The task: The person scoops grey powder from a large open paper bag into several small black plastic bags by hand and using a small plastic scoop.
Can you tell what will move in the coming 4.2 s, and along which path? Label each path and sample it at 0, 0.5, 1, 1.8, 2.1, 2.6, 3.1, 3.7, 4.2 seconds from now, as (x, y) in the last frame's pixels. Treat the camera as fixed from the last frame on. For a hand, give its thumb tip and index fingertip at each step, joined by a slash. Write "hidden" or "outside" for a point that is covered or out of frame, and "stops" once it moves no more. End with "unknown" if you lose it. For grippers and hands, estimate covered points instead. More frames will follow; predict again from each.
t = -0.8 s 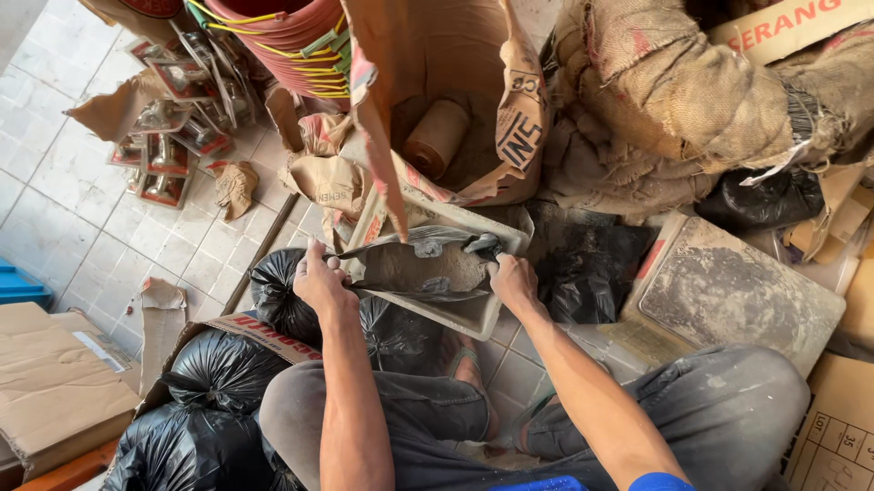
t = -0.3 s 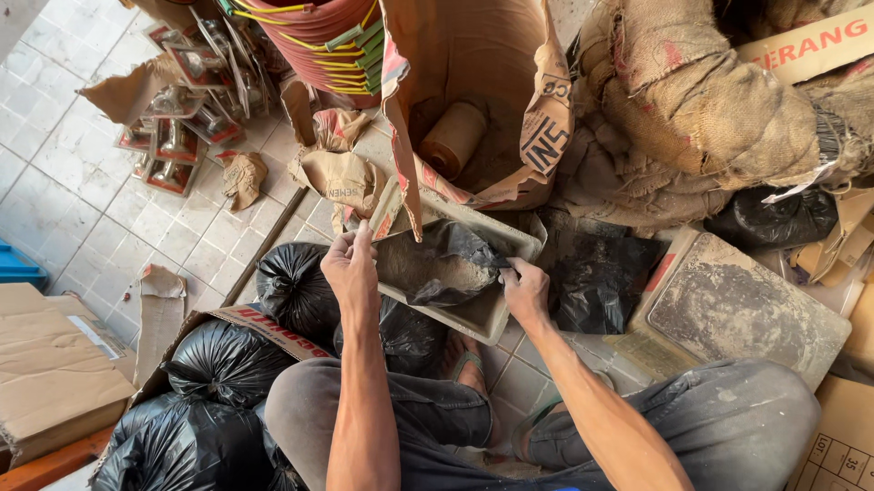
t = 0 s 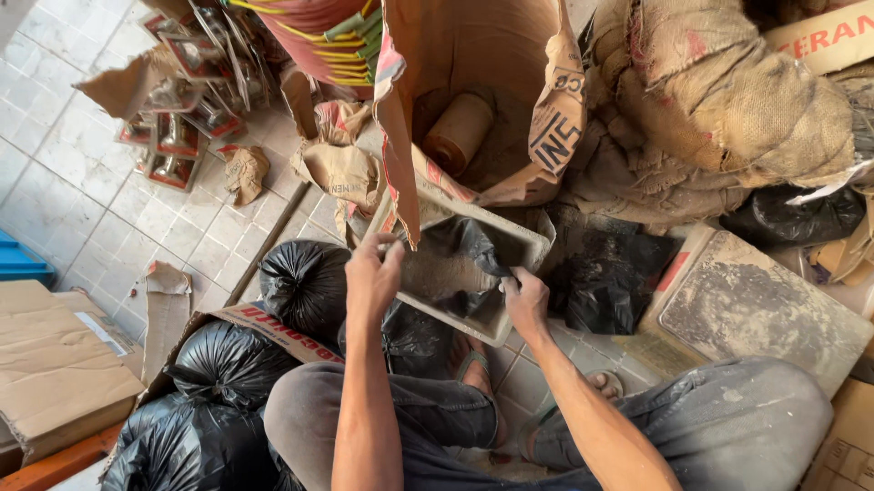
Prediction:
small black plastic bag of grey powder: (448, 267) (450, 262) (446, 264) (441, 263) (439, 260) (458, 263) (451, 261) (464, 260) (491, 264)
left hand: (403, 247)/(401, 240) (402, 266)/(368, 247) (379, 259)/(379, 260) (383, 251)/(388, 253) (383, 248)/(388, 244) (391, 248)/(398, 253) (393, 252)/(394, 258) (421, 242)/(410, 238) (520, 259)/(499, 241)
right hand: (509, 276)/(501, 273) (511, 258)/(505, 260) (511, 263)/(508, 260) (505, 270)/(499, 263) (486, 275)/(483, 273) (519, 275)/(517, 275) (501, 278)/(499, 276) (502, 294)/(523, 262) (606, 312)/(605, 303)

